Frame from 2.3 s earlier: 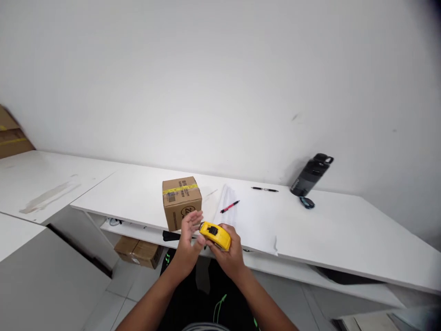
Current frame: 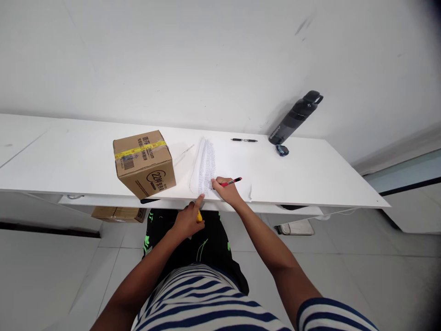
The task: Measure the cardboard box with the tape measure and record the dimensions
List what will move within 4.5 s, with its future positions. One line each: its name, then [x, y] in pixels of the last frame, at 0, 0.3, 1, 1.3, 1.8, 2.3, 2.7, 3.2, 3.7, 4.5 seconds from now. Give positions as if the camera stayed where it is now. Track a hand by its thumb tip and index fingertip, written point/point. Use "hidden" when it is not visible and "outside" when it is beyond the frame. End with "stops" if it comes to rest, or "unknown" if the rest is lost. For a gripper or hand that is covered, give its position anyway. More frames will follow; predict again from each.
yellow tape measure: [198, 216] [199, 216] [198, 217] [198, 217] [201, 230] [167, 197] [192, 179] [193, 181] [205, 152] [192, 159]
small cardboard box with yellow tape: [145, 164] [145, 164] [145, 164] [145, 164] [145, 164] [145, 164] [145, 171] [143, 184] stops
red pen: [228, 183] [227, 182] [229, 183] [229, 183] [222, 190] [202, 192] stops
left hand: [202, 222]/[200, 196] [201, 223]/[200, 196] [201, 223]/[200, 195] [202, 223]/[200, 196] [211, 238]/[199, 196] [153, 203]/[123, 180] [154, 183]/[140, 152] [150, 187]/[144, 176] [82, 152]/[83, 174] [121, 158]/[116, 173]
right hand: [211, 181]/[223, 188] [211, 181]/[222, 188] [212, 181]/[224, 188] [213, 181]/[225, 188] [209, 181]/[211, 188] [181, 211]/[175, 178] [184, 184]/[194, 172] [182, 193]/[197, 169] [200, 166]/[208, 139] [188, 172]/[194, 146]

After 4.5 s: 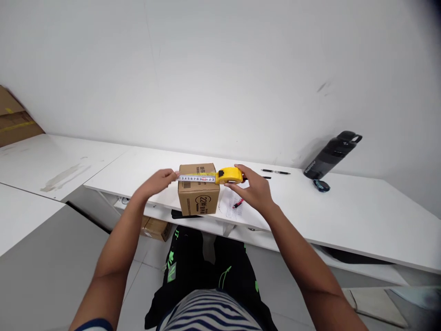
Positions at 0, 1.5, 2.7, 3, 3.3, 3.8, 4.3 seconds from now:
yellow tape measure: [229, 176] [234, 183] [229, 183] [230, 184] [238, 186] [233, 185] [267, 197]
small cardboard box with yellow tape: [198, 188] [184, 185] [198, 187] stops
left hand: [180, 170]/[174, 180] [179, 198]/[170, 174] [181, 176]/[182, 177] [183, 171]/[177, 177] [184, 171]/[179, 174] [183, 171]/[177, 175] [220, 229]/[216, 196]
right hand: [226, 185]/[232, 167] [230, 187]/[245, 173] [226, 189]/[224, 174] [230, 190]/[226, 175] [236, 192]/[233, 177] [230, 191]/[229, 174] [264, 202]/[279, 179]

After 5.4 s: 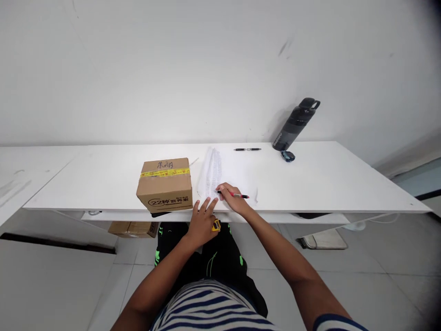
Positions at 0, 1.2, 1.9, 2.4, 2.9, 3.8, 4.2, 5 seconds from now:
yellow tape measure: [216, 225] [216, 222] [215, 222] [217, 223] [217, 226] [185, 227] [211, 180] [199, 168]
red pen: [234, 194] [236, 191] [235, 192] [237, 192] [237, 192] [220, 176] stops
left hand: [219, 228]/[217, 221] [217, 225]/[216, 217] [217, 226]/[216, 218] [217, 226]/[216, 218] [223, 234]/[219, 224] [168, 228]/[175, 227] [119, 191]/[118, 204] [140, 180]/[142, 185]
right hand: [222, 184]/[218, 193] [219, 187]/[226, 198] [221, 187]/[227, 198] [221, 187]/[228, 198] [227, 185]/[226, 184] [189, 236]/[193, 215] [214, 189]/[222, 167] [204, 175]/[208, 158]

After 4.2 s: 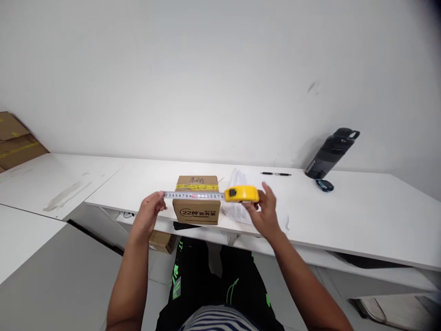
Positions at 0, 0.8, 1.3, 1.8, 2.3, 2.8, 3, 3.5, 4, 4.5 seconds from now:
yellow tape measure: [242, 194] [229, 183] [231, 187] [203, 233] [207, 218] [231, 250] [233, 252] [222, 253] [230, 245] [231, 211]
small cardboard box with yellow tape: [197, 200] [197, 200] [197, 200] [197, 200] [200, 200] [204, 192] [204, 192] [204, 192] [187, 188] [193, 201]
left hand: [165, 193]/[161, 203] [178, 188]/[177, 192] [174, 187]/[171, 193] [205, 173]/[201, 178] [200, 175]/[196, 182] [225, 242]/[226, 223] [224, 254]/[230, 230] [217, 232]/[215, 241] [187, 200]/[174, 183] [181, 226]/[170, 214]
right hand: [244, 203]/[252, 183] [234, 190]/[237, 176] [234, 195]/[234, 183] [202, 243]/[206, 218] [204, 225]/[210, 203] [215, 242]/[221, 219] [220, 245]/[221, 224] [209, 264]/[219, 228] [221, 255]/[224, 231] [217, 220]/[225, 199]

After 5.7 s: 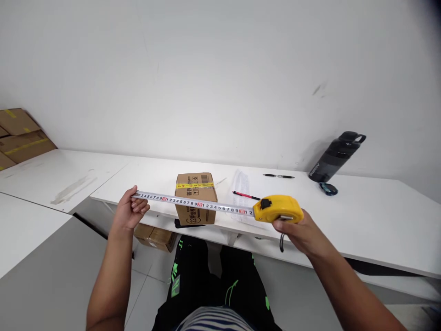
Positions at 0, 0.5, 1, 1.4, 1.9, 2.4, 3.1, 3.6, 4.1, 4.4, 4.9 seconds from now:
yellow tape measure: [278, 210] [265, 172] [254, 181] [244, 189] [231, 218] [236, 234] [250, 184] [242, 175] [243, 175] [240, 176] [237, 177]
left hand: [140, 187]/[133, 202] [134, 173]/[147, 177] [115, 180]/[149, 165] [180, 196]/[183, 195] [219, 225]/[211, 230] [222, 231]/[208, 230] [173, 183]/[168, 192] [175, 156]/[188, 165] [170, 164]/[186, 181] [175, 167]/[185, 182] [180, 167]/[186, 182]
right hand: [269, 221]/[264, 209] [264, 180]/[264, 180] unknown

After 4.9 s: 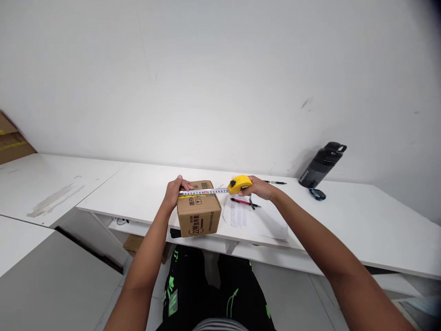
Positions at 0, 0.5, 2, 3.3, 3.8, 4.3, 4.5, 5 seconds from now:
yellow tape measure: [240, 185] [233, 184] [226, 186] [227, 180] [223, 176] stops
small cardboard box with yellow tape: [198, 208] [199, 207] [200, 209] [203, 205] [205, 202] stops
red pen: [245, 202] [245, 202] [245, 202] [247, 201] [260, 216] [265, 215] stops
right hand: [239, 195]/[234, 189] [233, 195]/[227, 188] [225, 196]/[219, 186] [243, 204]/[246, 203] [253, 203]/[257, 210] [248, 211]/[256, 222] stops

